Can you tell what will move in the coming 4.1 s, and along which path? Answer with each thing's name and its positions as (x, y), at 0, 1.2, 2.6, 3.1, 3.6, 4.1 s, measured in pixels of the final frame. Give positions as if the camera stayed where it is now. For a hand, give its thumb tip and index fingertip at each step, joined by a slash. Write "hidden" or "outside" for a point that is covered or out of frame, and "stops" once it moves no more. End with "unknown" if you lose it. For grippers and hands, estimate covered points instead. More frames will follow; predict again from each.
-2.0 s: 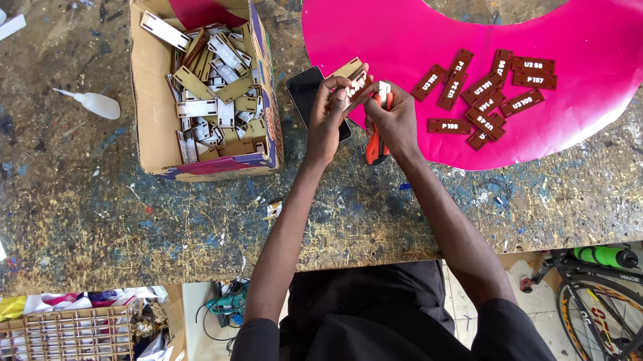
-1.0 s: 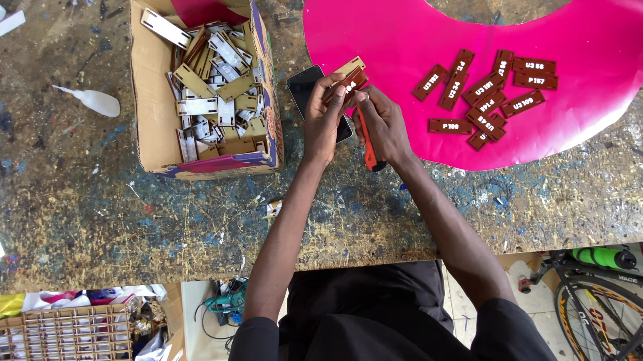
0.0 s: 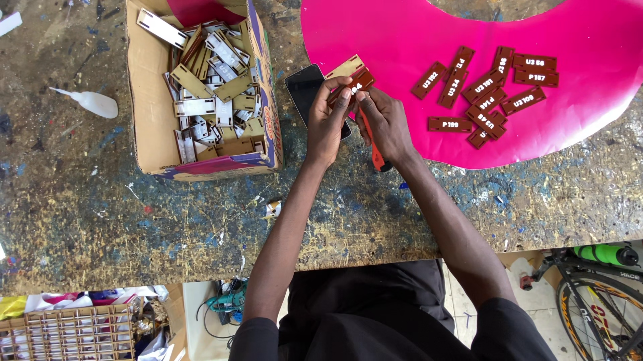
orange utility knife: (371, 135) (370, 135) (371, 136) (370, 136) (381, 121) (385, 114)
right hand: (364, 92)/(352, 111) (362, 93)/(350, 112) (364, 93)/(352, 112) (363, 93)/(349, 112) (362, 96)/(363, 90) (361, 90)/(379, 85)

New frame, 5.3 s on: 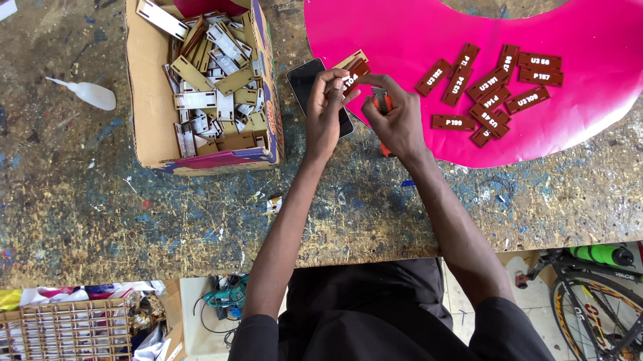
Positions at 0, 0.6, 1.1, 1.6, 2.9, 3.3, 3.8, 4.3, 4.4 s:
orange utility knife: (385, 118) (382, 109) (377, 110) (378, 111) (369, 133) stops
left hand: (337, 83)/(345, 76) (331, 80)/(339, 73) (336, 82)/(344, 76) (335, 82)/(343, 76) (342, 84)/(352, 59) (343, 85)/(358, 59) stops
right hand: (370, 103)/(359, 85) (372, 104)/(362, 91) (371, 110)/(355, 90) (370, 107)/(361, 95) (357, 90)/(358, 110) stops

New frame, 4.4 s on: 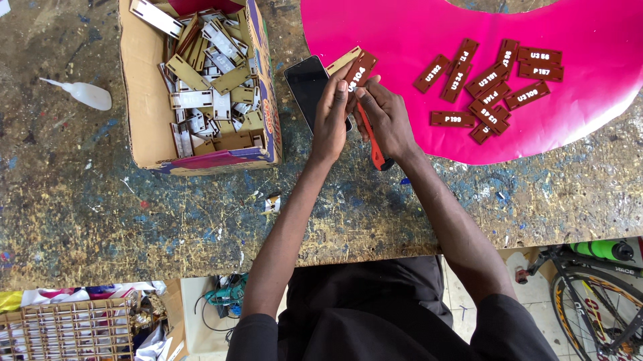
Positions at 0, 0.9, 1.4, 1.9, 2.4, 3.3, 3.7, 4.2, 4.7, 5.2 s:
brown wooden tag labeled U3 104: (358, 76) (358, 77) (358, 78) (360, 76) (364, 77) (348, 77) (340, 74) (351, 75) (357, 78) (359, 77)
orange utility knife: (371, 133) (371, 133) (373, 135) (370, 135) (371, 134) (373, 132) (393, 119) (375, 130) stops
left hand: (343, 86)/(356, 61) (345, 86)/(357, 62) (346, 86)/(356, 62) (347, 85)/(357, 62) (351, 86)/(363, 61) (333, 84)/(342, 63) (326, 83)/(336, 58) (337, 85)/(345, 60) (343, 86)/(354, 63) (343, 86)/(355, 65)
right hand: (358, 89)/(361, 110) (358, 88)/(361, 111) (365, 89)/(352, 107) (364, 89)/(351, 107) (366, 86)/(358, 105) (359, 88)/(351, 103) (364, 90)/(366, 88) (363, 84)/(365, 102) stops

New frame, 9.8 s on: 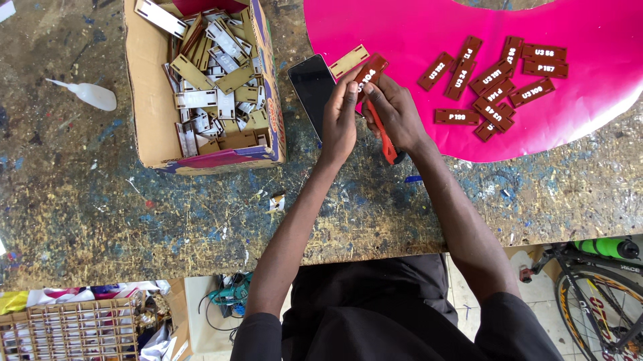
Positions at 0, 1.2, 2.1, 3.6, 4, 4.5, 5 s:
brown wooden tag labeled U3 104: (366, 77) (349, 71) (354, 74) (370, 75) (364, 74) (353, 72) (357, 74)
orange utility knife: (382, 129) (379, 104) (373, 106) (398, 112) (396, 113) (397, 110) (401, 108)
left hand: (353, 85)/(365, 67) (336, 83)/(344, 57) (344, 82)/(352, 57) (358, 88)/(367, 62) (352, 84)/(360, 61) (339, 82)/(347, 59) (343, 83)/(354, 59)
right hand: (366, 84)/(363, 96) (358, 99)/(358, 88) (357, 102)/(355, 78) (372, 80)/(378, 92) (377, 82)/(374, 95) (370, 79)/(390, 93) (380, 73)/(386, 85)

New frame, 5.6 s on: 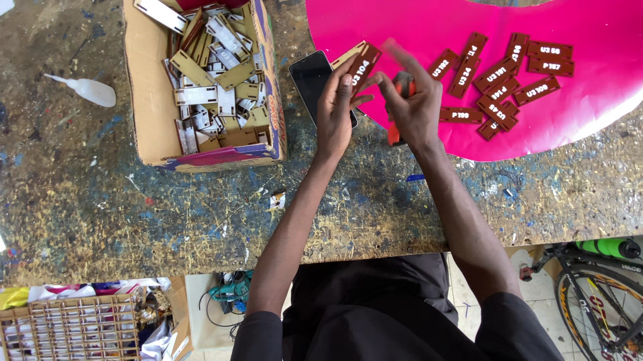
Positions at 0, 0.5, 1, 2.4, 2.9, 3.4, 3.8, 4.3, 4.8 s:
brown wooden tag labeled U3 104: (361, 70) (370, 77) (362, 63) (340, 67) (340, 70) (340, 67) (341, 70) (349, 77) (339, 77)
orange utility knife: (400, 108) (403, 115) (394, 115) (384, 128) (387, 129) (386, 127) (387, 129) (399, 122) (393, 98)
left hand: (348, 80)/(356, 57) (357, 80)/(369, 66) (356, 79)/(333, 52) (359, 80)/(362, 64) (360, 81)/(364, 65) (359, 80)/(363, 62) (365, 80)/(367, 62) (358, 78)/(356, 55) (342, 75)/(333, 61)
right hand: (377, 76)/(390, 45) (400, 57)/(395, 71) (385, 73)/(386, 71) (375, 86)/(369, 99) (376, 85)/(369, 99) (374, 86)/(369, 100) (373, 85)/(369, 99) (375, 84)/(379, 108) (364, 96)/(378, 93)

